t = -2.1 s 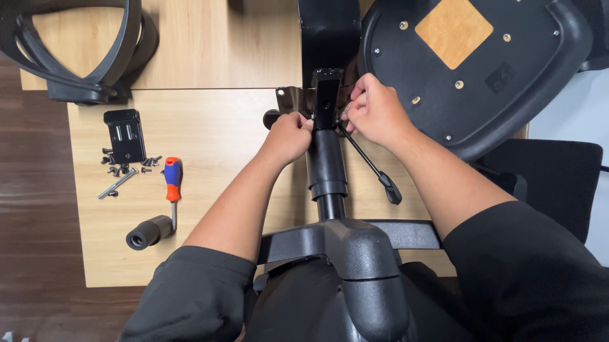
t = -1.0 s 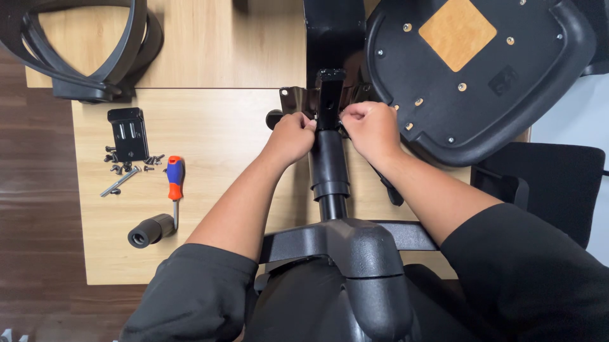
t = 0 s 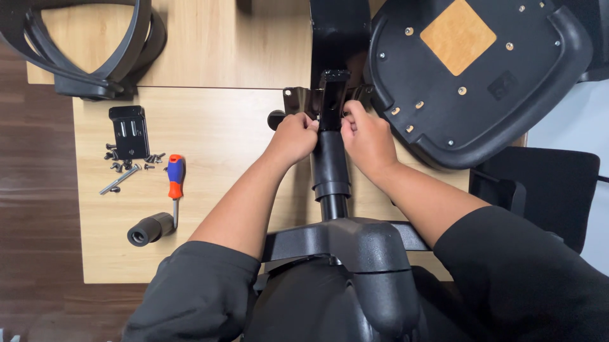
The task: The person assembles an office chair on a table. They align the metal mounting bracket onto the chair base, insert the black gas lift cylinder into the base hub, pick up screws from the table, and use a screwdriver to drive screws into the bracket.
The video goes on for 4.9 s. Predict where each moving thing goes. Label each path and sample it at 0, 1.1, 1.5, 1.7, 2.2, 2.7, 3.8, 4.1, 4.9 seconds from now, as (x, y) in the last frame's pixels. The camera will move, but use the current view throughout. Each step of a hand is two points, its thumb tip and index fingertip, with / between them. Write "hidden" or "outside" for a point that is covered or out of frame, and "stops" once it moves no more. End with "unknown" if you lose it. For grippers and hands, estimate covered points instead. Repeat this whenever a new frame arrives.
left hand: (316, 122)/(312, 132) (316, 121)/(311, 130) (316, 120)/(310, 130) (315, 121)/(311, 130) (315, 119)/(311, 128) (336, 123)/(330, 121) (333, 132)/(339, 113) (332, 135)/(338, 114) (311, 185)/(305, 175)
right hand: (344, 120)/(347, 110) (347, 124)/(344, 119) (346, 123)/(346, 121) (347, 122)/(347, 121) (343, 124)/(348, 128) (344, 123)/(347, 125) (346, 117)/(349, 123) (343, 121)/(348, 125) (358, 149)/(358, 147)

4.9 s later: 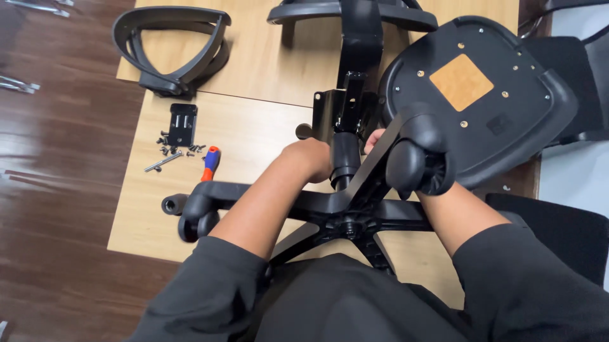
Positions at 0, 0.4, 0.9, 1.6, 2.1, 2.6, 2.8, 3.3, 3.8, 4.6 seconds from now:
black cylindrical tension knob: (175, 204) (175, 204) (175, 204) (175, 204) (175, 204) (175, 204) (188, 188) (173, 177) (58, 159) (376, 2)
black five-leg wheeled chair base with gas lift and bracket: (348, 220) (352, 222) (351, 224) (355, 219) (360, 210) stops
left hand: (325, 166)/(321, 163) (328, 186)/(320, 183) (328, 187)/(316, 187) (334, 184)/(326, 177) (206, 187)/(200, 181) (171, 185)/(153, 165) (204, 198)/(181, 172) (190, 180)/(171, 166) (154, 157)/(78, 97) (423, 66)/outside
right hand: (365, 150)/(366, 151) (367, 168)/(365, 161) (370, 175)/(367, 167) (387, 157)/(387, 149) (444, 139)/(428, 138) (349, 116)/(348, 110) (221, 129)/(222, 118) (218, 151)/(216, 144) (115, 196)/(67, 103) (388, 12)/outside

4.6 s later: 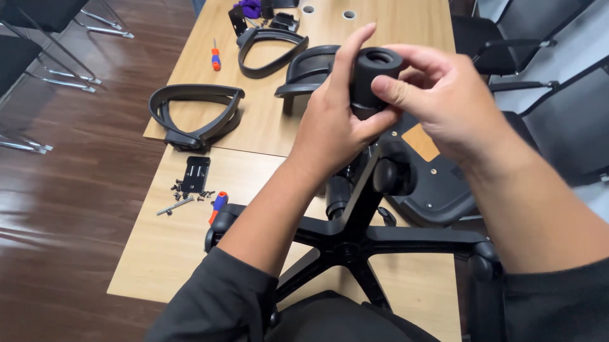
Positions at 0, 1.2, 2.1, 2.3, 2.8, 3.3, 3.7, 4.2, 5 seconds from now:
black cylindrical tension knob: (375, 81) (366, 153) (377, 171) (385, 173) (372, 180) (356, 182) (355, 179) (356, 180) (358, 175)
long silver bolt: (175, 206) (175, 206) (175, 206) (175, 206) (175, 206) (161, 210) (165, 213) (222, 179) (316, 123)
left hand: (397, 114)/(363, 28) (364, 141)/(367, 142) (364, 131)/(355, 124) (291, 122)/(288, 106) (200, 203)/(200, 196) (189, 204)/(190, 199) (190, 202)/(191, 197) (207, 164)/(208, 153) (303, 108)/(304, 107)
right hand: (377, 87)/(369, 56) (375, 147)/(360, 151) (378, 163)/(368, 168) (394, 162)/(378, 164) (385, 168)/(367, 172) (371, 166)/(351, 177) (362, 170)/(350, 173) (363, 171)/(350, 174) (353, 177)/(352, 175)

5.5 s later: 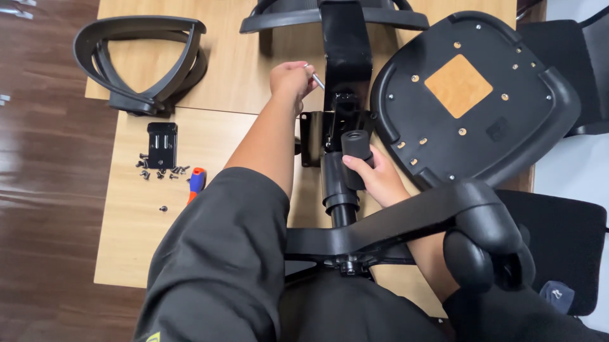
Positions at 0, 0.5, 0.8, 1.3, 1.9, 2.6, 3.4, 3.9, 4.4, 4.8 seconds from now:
black cylindrical tension knob: (357, 157) (357, 156) (356, 156) (358, 155) (357, 154) (344, 152) (350, 150) (352, 150) (352, 152) (356, 150)
left hand: (310, 69)/(308, 65) (312, 73)/(311, 70) (321, 74)/(320, 72) (331, 73)/(330, 71) (336, 77)/(328, 76) (348, 81)/(335, 80) (353, 90)/(345, 87) (349, 106)/(346, 107) (339, 105)/(338, 112) (337, 111)/(333, 114)
right hand: (348, 160)/(347, 150) (348, 157)/(348, 151) (345, 158)/(347, 152) (349, 157)/(349, 151) (347, 157)/(349, 152) (347, 139)/(341, 160) (359, 127)/(341, 154) (362, 126)/(341, 155) (361, 133)/(341, 154) (363, 137)/(346, 150)

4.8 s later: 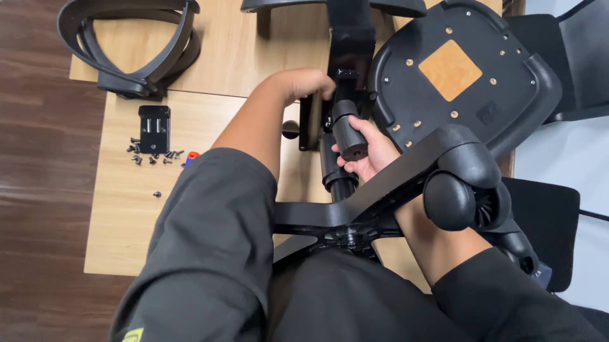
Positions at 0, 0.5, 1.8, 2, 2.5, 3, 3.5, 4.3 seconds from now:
left hand: (330, 92)/(325, 96) (360, 84)/(349, 83) (361, 79)/(351, 80) stops
right hand: (356, 116)/(339, 131) (355, 120)/(347, 127) (349, 119)/(344, 121) (356, 118)/(351, 117) (353, 116)/(346, 121) (353, 118)/(347, 125) (358, 117)/(353, 113) (361, 118)/(344, 130)

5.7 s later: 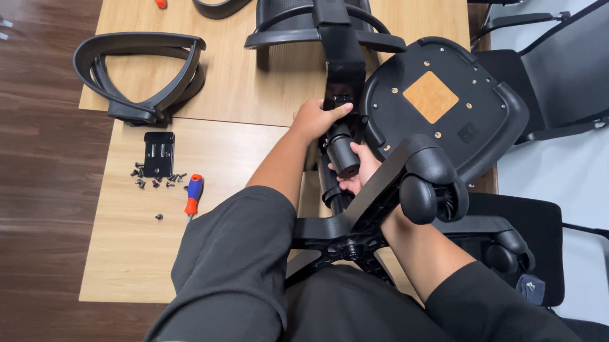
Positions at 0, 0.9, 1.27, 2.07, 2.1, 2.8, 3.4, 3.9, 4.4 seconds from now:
left hand: (351, 109)/(339, 113) (349, 110)/(337, 113) (348, 119)/(340, 114) stops
right hand: (353, 145)/(338, 155) (345, 146)/(331, 157) (349, 143)/(334, 151) (336, 152)/(344, 156) (336, 154)/(346, 156) (339, 150)/(340, 152) (349, 149)/(337, 154) (351, 145)/(337, 153) (346, 143)/(336, 150)

